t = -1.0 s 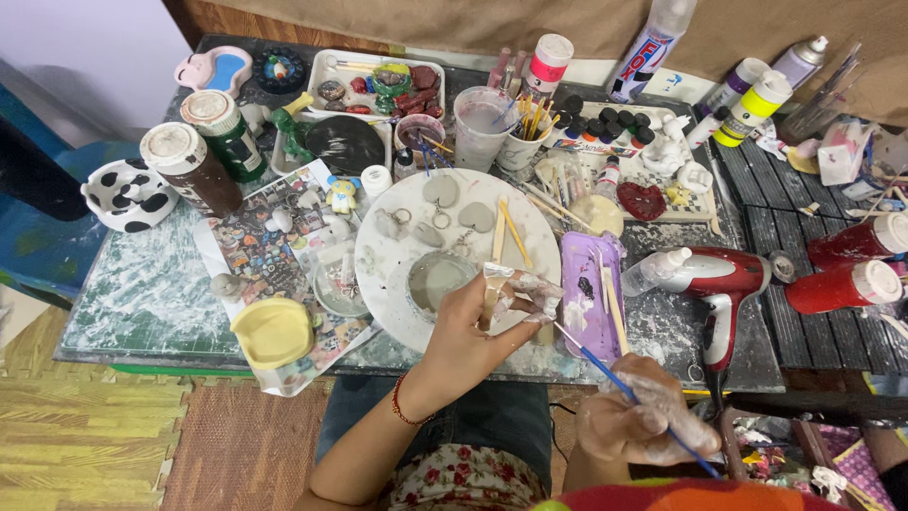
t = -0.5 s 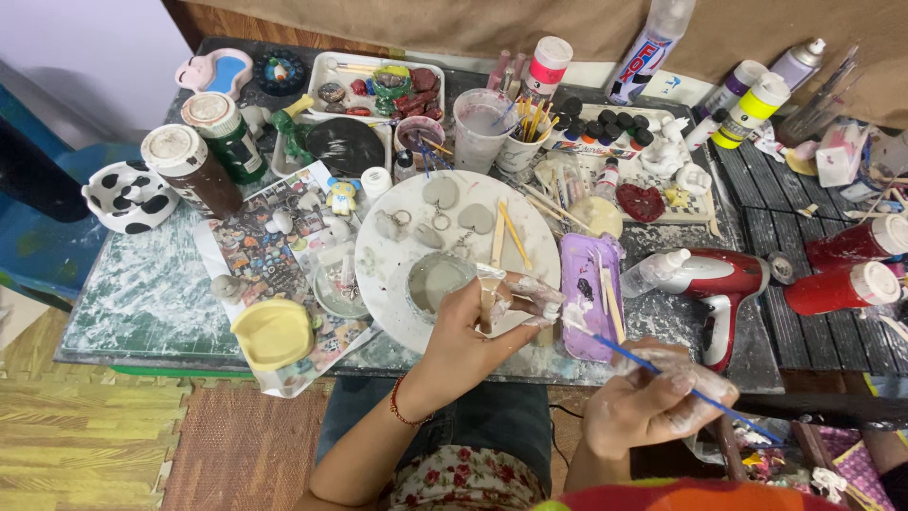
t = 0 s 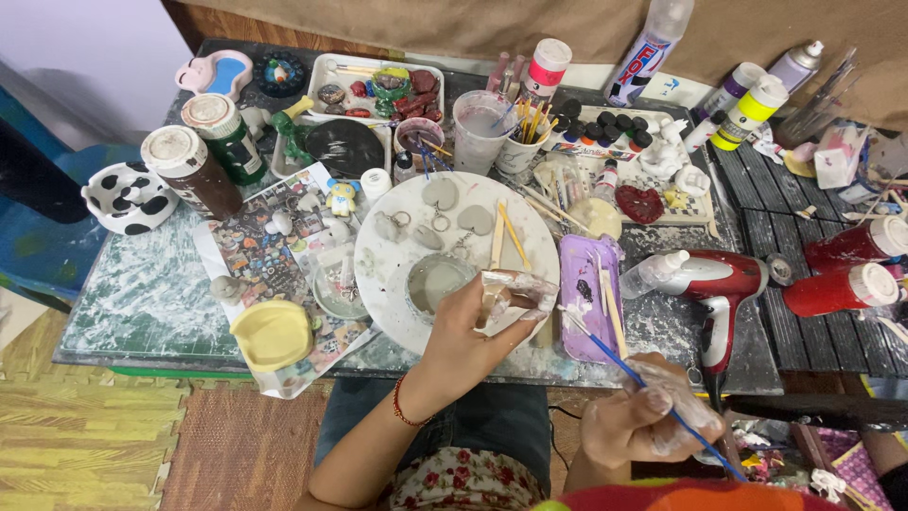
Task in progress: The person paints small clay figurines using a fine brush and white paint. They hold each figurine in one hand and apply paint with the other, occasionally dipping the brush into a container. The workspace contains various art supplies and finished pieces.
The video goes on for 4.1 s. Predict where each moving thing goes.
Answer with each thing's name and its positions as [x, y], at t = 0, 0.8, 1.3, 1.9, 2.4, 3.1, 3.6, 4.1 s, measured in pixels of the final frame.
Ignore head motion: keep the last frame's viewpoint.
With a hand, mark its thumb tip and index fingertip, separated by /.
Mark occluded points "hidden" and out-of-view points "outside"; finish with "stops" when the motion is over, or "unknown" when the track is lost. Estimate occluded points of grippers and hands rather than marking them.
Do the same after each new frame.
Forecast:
blue fine paintbrush: [655, 397] [657, 390] [651, 387] [648, 394] [656, 393] [646, 390] [638, 393] [637, 383]
white-tipped wooden stick: [488, 299] [487, 299] [485, 300] [485, 300] [487, 299] [496, 301] [502, 307] [506, 308]
left hand: [536, 319]/[531, 285] [536, 316]/[529, 284] [535, 319]/[527, 285] [535, 318]/[527, 286] [535, 316]/[529, 284] [533, 314]/[527, 283] [532, 311]/[518, 294] [533, 312]/[513, 300]
right hand: [666, 392]/[669, 395] [679, 388]/[679, 384] [664, 396]/[663, 375] [664, 397]/[661, 380] [662, 389]/[658, 379] [643, 378]/[646, 374] [689, 394]/[646, 374] [629, 369]/[628, 372]

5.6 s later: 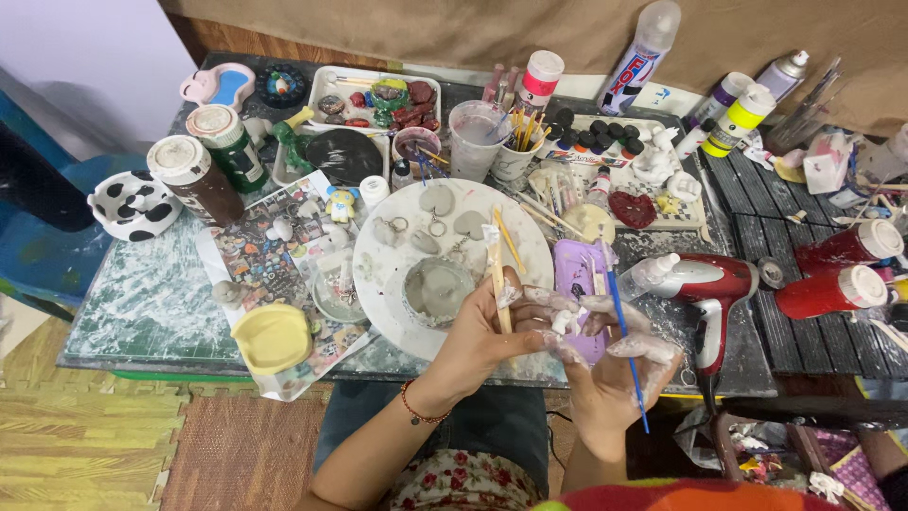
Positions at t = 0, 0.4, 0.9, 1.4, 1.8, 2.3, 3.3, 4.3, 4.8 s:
blue fine paintbrush: [626, 338] [626, 336] [616, 345] [609, 352] [587, 322] [559, 318] [589, 303] [621, 365] [606, 375]
white-tipped wooden stick: [498, 280] [496, 296] [511, 307] [517, 305] [516, 307] [516, 309] [451, 271] [543, 342] [538, 337]
small white clay figurine: [565, 322] [571, 323] [577, 324] [572, 332] [554, 304] [542, 304] [521, 304] stops
left hand: [547, 338]/[534, 296] [548, 340]/[525, 310] [554, 348]/[537, 324] [550, 339]/[546, 314] [510, 329]/[534, 339] [507, 336]/[520, 322] [450, 302]/[459, 313] [538, 367]/[544, 376] [534, 360]/[543, 367]
right hand: [559, 344]/[626, 344] [571, 348]/[628, 347] [576, 339]/[603, 325] [574, 350]/[599, 334] [555, 319]/[576, 316] [526, 325]/[549, 301] [573, 300]/[578, 307] [632, 370]/[635, 371] [598, 377]/[609, 370]

